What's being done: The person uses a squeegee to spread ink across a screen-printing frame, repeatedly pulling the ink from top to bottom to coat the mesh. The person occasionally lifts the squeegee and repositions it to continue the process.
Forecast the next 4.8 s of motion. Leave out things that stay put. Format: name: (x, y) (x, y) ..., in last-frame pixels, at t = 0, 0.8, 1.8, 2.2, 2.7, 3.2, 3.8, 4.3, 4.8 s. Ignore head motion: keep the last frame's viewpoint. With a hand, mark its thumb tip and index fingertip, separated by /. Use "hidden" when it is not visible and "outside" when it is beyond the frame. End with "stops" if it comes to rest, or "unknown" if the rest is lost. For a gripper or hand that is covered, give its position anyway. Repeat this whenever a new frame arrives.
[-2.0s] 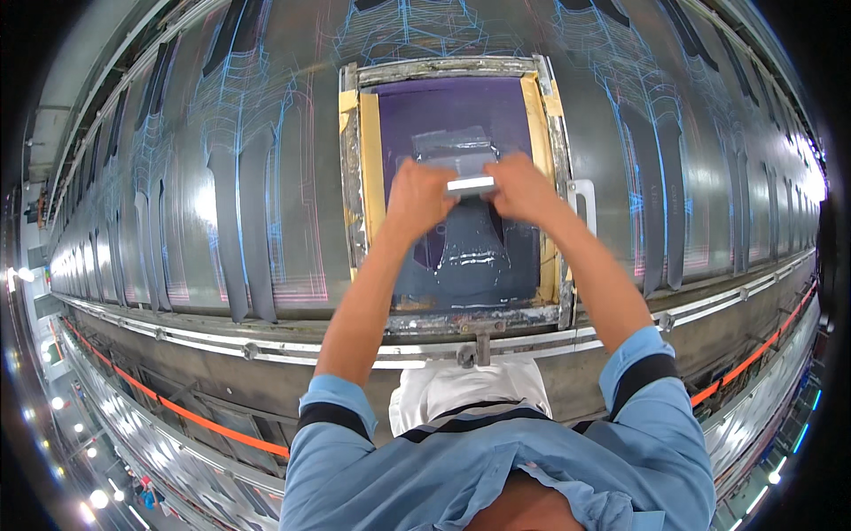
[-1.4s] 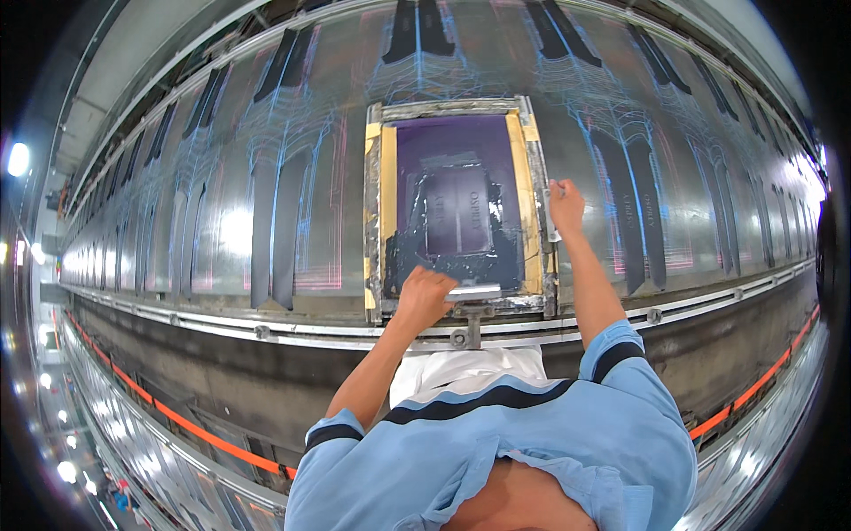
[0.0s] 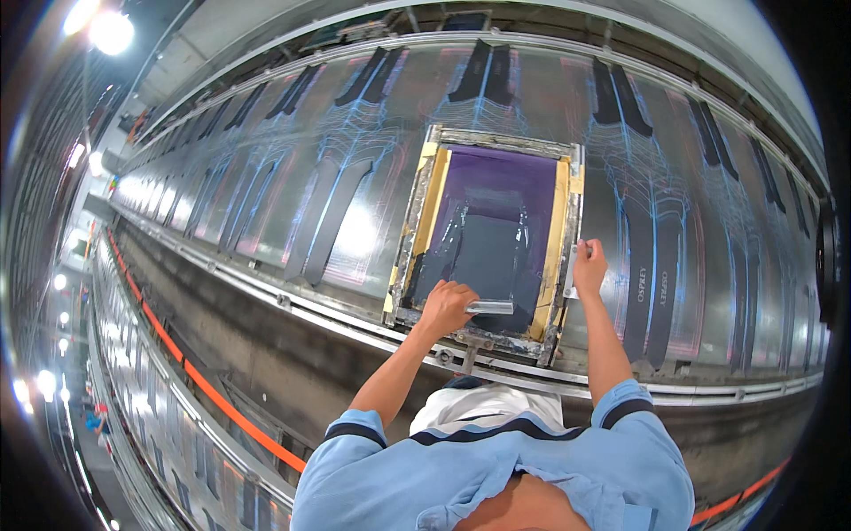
metal-handled squeegee: (479, 305) (493, 214) (492, 217) (484, 272) (495, 209) (481, 283) (478, 271) (481, 316) (467, 301)
left hand: (471, 312)/(475, 301) (482, 221)/(481, 213) (484, 225)/(483, 218) (477, 275)/(475, 267) (487, 219)/(486, 209) (472, 290)/(475, 276) (471, 275)/(472, 267) (464, 313)/(479, 304) (457, 310)/(460, 296)
right hand: (581, 240)/(583, 246) (513, 218)/(521, 210) (504, 231)/(507, 225) (501, 284)/(505, 275) (507, 223)/(510, 217) (532, 245)/(548, 233) (579, 240)/(583, 248) (589, 234)/(593, 240) (572, 233)/(576, 239)

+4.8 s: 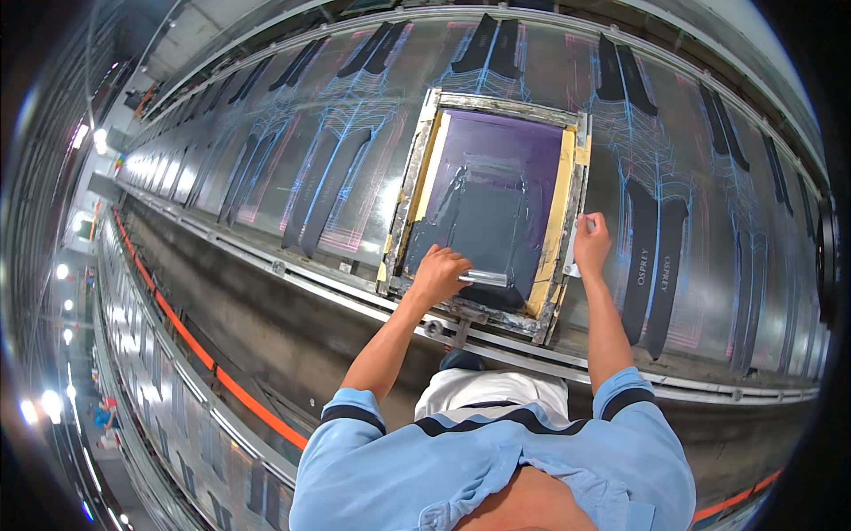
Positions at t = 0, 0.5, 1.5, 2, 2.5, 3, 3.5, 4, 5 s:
metal-handled squeegee: (475, 276) (489, 233) (504, 179) (482, 276) (503, 177) (486, 264) (469, 296) (492, 189) (456, 267)
left hand: (464, 285)/(467, 271) (479, 240)/(480, 228) (493, 190)/(492, 178) (469, 272)/(474, 265) (491, 189)/(491, 176) (474, 261)/(479, 250) (458, 296)/(465, 285) (483, 197)/(487, 185) (448, 273)/(453, 261)
right hand: (582, 215)/(585, 220) (580, 225)/(586, 232) (513, 193)/(520, 186) (497, 282)/(498, 272) (514, 194)/(519, 186) (496, 271)/(501, 258) (587, 216)/(593, 222) (587, 217)/(590, 226) (566, 206)/(570, 208)

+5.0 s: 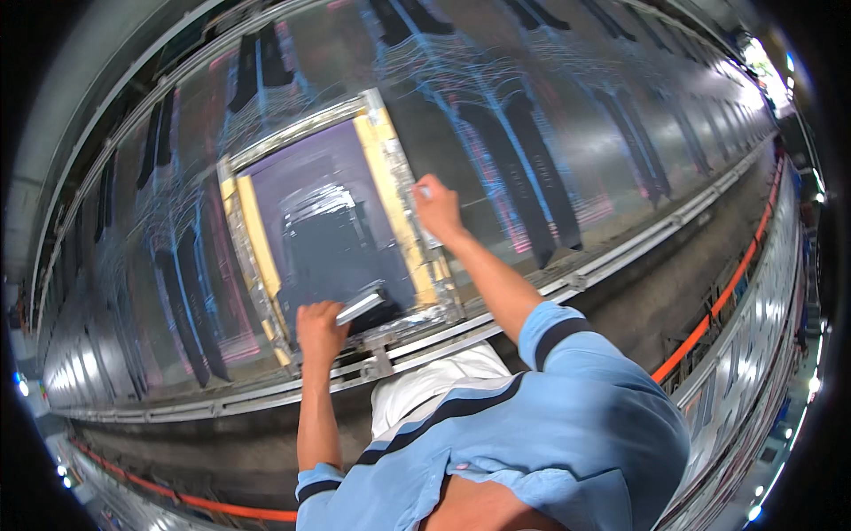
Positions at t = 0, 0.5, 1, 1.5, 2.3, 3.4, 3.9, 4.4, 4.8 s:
metal-handled squeegee: (351, 311) (313, 208) (357, 304) (318, 208) (321, 210) (356, 303) (309, 196) (317, 197) (343, 270)
left hand: (348, 319)/(344, 307) (310, 223)/(304, 213) (342, 306)/(340, 300) (313, 221)/(306, 212) (313, 223)/(309, 215) (344, 312)/(342, 301) (307, 211)/(301, 198) (312, 214)/(305, 201) (337, 284)/(332, 272)
right hand: (415, 187)/(420, 186) (329, 209)/(333, 192) (376, 298)/(370, 290) (335, 210)/(335, 202) (342, 210)/(338, 203) (393, 206)/(403, 190) (328, 204)/(331, 189) (333, 204)/(334, 193) (359, 271)/(358, 262)

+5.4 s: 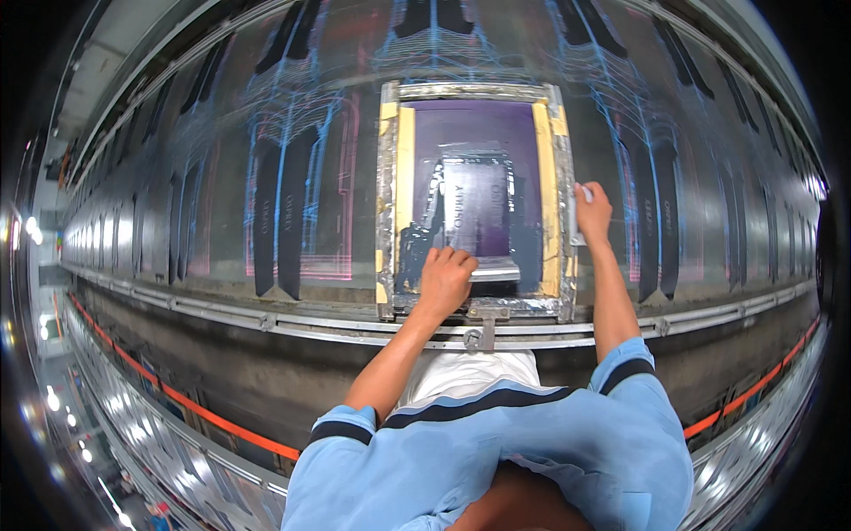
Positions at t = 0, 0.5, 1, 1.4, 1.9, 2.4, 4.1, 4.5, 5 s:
metal-handled squeegee: (483, 273) (328, 259) (272, 281) (276, 176) (273, 269) (238, 277) (274, 186) (282, 246) (284, 165)
screen-printing frame with purple mesh: (476, 199) (332, 180) (293, 190) stops
left hand: (467, 280)/(475, 263) (317, 266)/(321, 254) (268, 284)/(267, 274) (273, 185)/(271, 179) (263, 276)/(265, 262) (232, 278)/(233, 270) (271, 191)/(268, 186) (274, 247)/(272, 242) (278, 176)/(273, 169)
right hand: (578, 185)/(584, 187) (419, 172)/(429, 171) (358, 171)/(367, 171) (392, 217)/(402, 204) (553, 340)/(564, 333) (547, 351)/(554, 345) (279, 190)/(284, 174) (300, 249)/(295, 238) (295, 174)/(298, 165)

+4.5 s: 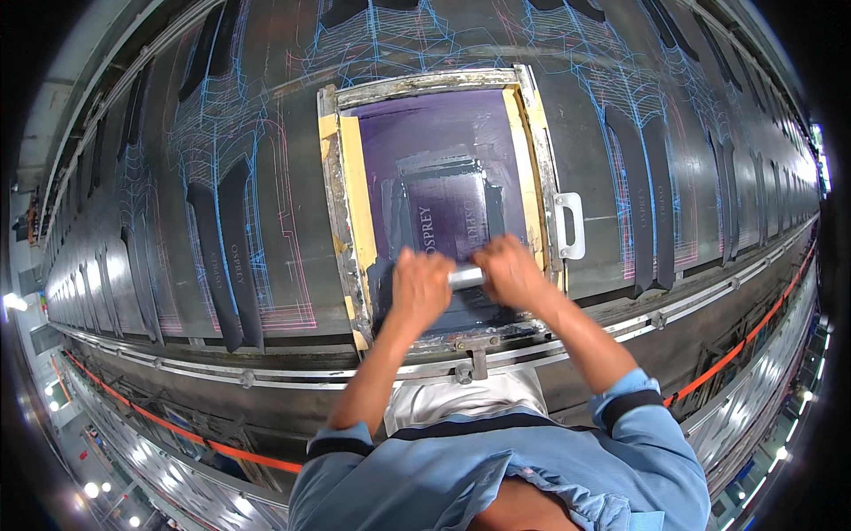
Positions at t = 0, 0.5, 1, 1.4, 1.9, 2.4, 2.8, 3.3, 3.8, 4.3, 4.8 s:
metal-handled squeegee: (461, 277) (444, 168) (454, 204) (453, 211) (465, 316) (436, 186) (466, 303) (452, 289) (442, 184) (467, 287) (448, 166)
left hand: (446, 279)/(447, 274) (438, 183)/(428, 173) (444, 216)/(437, 209) (447, 223)/(440, 215) (453, 322)/(457, 308) (429, 198)/(425, 188) (451, 311)/(460, 298) (441, 296)/(440, 287) (432, 199)/(423, 187) (451, 294)/(450, 285) (440, 182)/(430, 170)
right hand: (488, 276)/(482, 265) (463, 180)/(466, 167) (475, 214)/(475, 200) (473, 221)/(473, 207) (554, 171)/(562, 173) (563, 182)/(570, 188) (566, 171)/(572, 178) (558, 173)/(560, 177) (484, 177)/(495, 158) (490, 291)/(487, 278) (467, 179)/(467, 163)

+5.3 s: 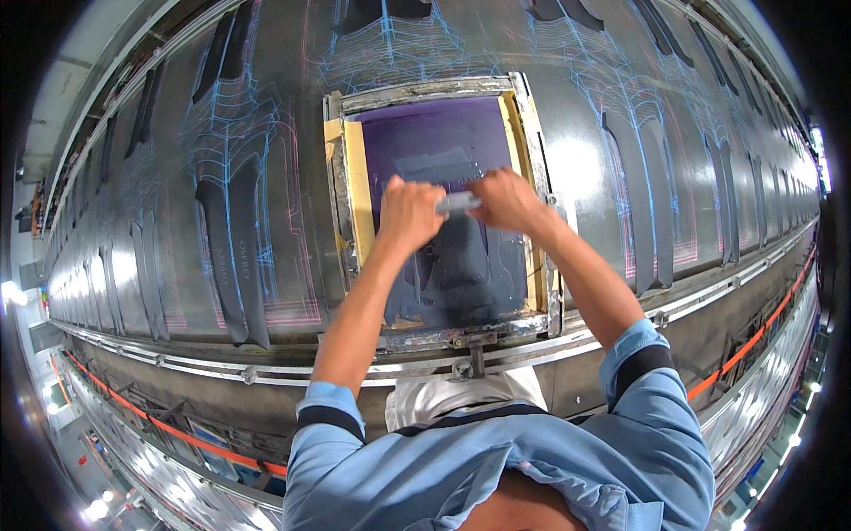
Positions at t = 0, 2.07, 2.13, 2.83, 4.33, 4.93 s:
metal-handled squeegee: (455, 202) (454, 294) (457, 292) (453, 231) (445, 177) (462, 281)
left hand: (445, 216)/(437, 204) (445, 297)/(444, 286) (449, 299)/(446, 287) (441, 240)/(436, 233) (440, 196)/(428, 188) (449, 287)/(447, 272)
right hand: (474, 212)/(475, 198) (547, 187)/(551, 193) (549, 185)/(553, 191) (477, 240)/(477, 224) (462, 190)/(464, 178) (558, 182)/(565, 186)

